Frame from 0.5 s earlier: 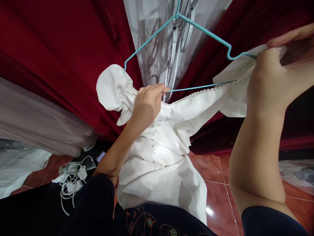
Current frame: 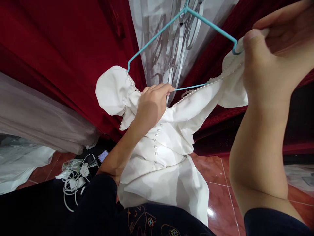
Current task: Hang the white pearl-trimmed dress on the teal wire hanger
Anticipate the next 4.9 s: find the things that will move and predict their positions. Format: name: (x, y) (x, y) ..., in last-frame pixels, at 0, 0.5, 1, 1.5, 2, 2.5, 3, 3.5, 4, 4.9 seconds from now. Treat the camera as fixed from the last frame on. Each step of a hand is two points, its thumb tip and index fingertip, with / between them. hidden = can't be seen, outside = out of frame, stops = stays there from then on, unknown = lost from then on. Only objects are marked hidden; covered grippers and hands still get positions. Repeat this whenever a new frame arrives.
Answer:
teal wire hanger: (184, 52) (182, 54) (180, 53) (179, 53) (181, 52) (178, 54) (182, 53) (178, 52) (185, 53) (179, 54)
left hand: (161, 94)/(172, 97) (162, 98)/(171, 98) (127, 74)/(127, 59) (103, 67)/(96, 64) (109, 101)/(112, 94) (137, 87)/(148, 82) (155, 93)/(166, 91) (150, 93)/(162, 92) (155, 94)/(169, 90) unknown
right hand: (250, 34)/(247, 26) (177, 98)/(172, 95) (175, 97)/(169, 94) (178, 94)/(170, 91) (182, 94)/(172, 92) (177, 96)/(167, 94) (197, 87)/(198, 75) (291, 47)/(285, 38) (211, 93)/(204, 86) (192, 95)/(183, 90)

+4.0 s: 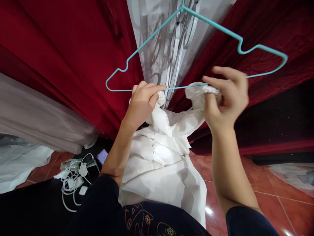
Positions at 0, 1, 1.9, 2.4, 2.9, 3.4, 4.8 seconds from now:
right hand: (207, 92)/(201, 85) (189, 94)/(181, 89) (189, 94)/(181, 86) (208, 94)/(209, 78) (275, 52)/(278, 44) (225, 47)/(237, 22) (179, 94)/(172, 93)

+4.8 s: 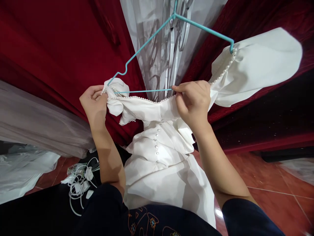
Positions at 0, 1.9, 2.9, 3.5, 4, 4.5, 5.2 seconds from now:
teal wire hanger: (177, 56) (176, 56) (179, 55) (180, 53) (179, 55) (178, 55) (172, 70)
left hand: (110, 89)/(104, 89) (149, 95)/(161, 93) (97, 76)/(90, 80) (156, 87)/(166, 87) (157, 94)/(170, 96) (159, 94)/(172, 92) (113, 158)/(107, 158)
right hand: (178, 95)/(171, 94) (270, 87)/(276, 74) (192, 88)/(185, 90) (191, 90)/(183, 90) unknown

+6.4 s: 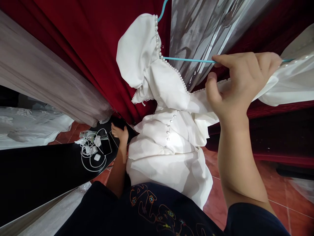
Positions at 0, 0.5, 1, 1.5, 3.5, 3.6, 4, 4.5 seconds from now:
white pearl-trimmed dress: (171, 132) (172, 132) (175, 129) (176, 130) (178, 135) stops
teal wire hanger: (233, 21) (249, 1) outside outside outside outside outside outside
left hand: (125, 127)/(113, 123) (168, 45)/(129, 22) (120, 36)/(128, 37) (119, 38)/(120, 52) (187, 63)/(204, 63) (191, 64)/(207, 64) (144, 68)/(144, 63) outside
right hand: (208, 79)/(213, 62) (210, 77)/(206, 63) (212, 73)/(208, 62) (216, 67)/(206, 64) unknown

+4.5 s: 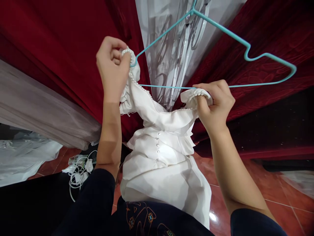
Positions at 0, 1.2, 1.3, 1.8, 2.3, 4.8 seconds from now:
white pearl-trimmed dress: (162, 148) (165, 143) (164, 143) (164, 142) (161, 144) (159, 145)
teal wire hanger: (192, 52) (187, 52) (186, 53) (188, 56) (186, 64) (182, 66)
left hand: (123, 41)/(124, 50) (166, 92)/(182, 93) (167, 93)/(182, 92) (128, 131)/(125, 125) (114, 161)/(107, 156) unknown
right hand: (200, 94)/(192, 88) (245, 46)/(236, 39) (247, 54)/(235, 40) (182, 99)/(178, 88) stops

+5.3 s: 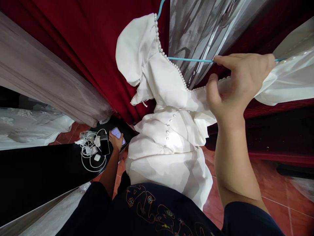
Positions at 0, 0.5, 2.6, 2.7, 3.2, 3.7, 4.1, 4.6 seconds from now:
white pearl-trimmed dress: (171, 131) (170, 131) (175, 133) (175, 132) (175, 131) (176, 131) (176, 136) (173, 134)
teal wire hanger: (231, 21) (231, 21) outside outside outside outside outside outside
left hand: (121, 133)/(114, 131) (119, 131)/(114, 130) (138, 78)/(143, 78) (151, 73)/(158, 75) (183, 65)/(199, 64) (183, 67)/(202, 65) (179, 69)/(187, 65) (103, 41)/(102, 31)
right hand: (210, 83)/(213, 63) (212, 82)/(214, 63) (208, 76)/(205, 62) (207, 76)/(204, 61) (293, 47)/outside unknown

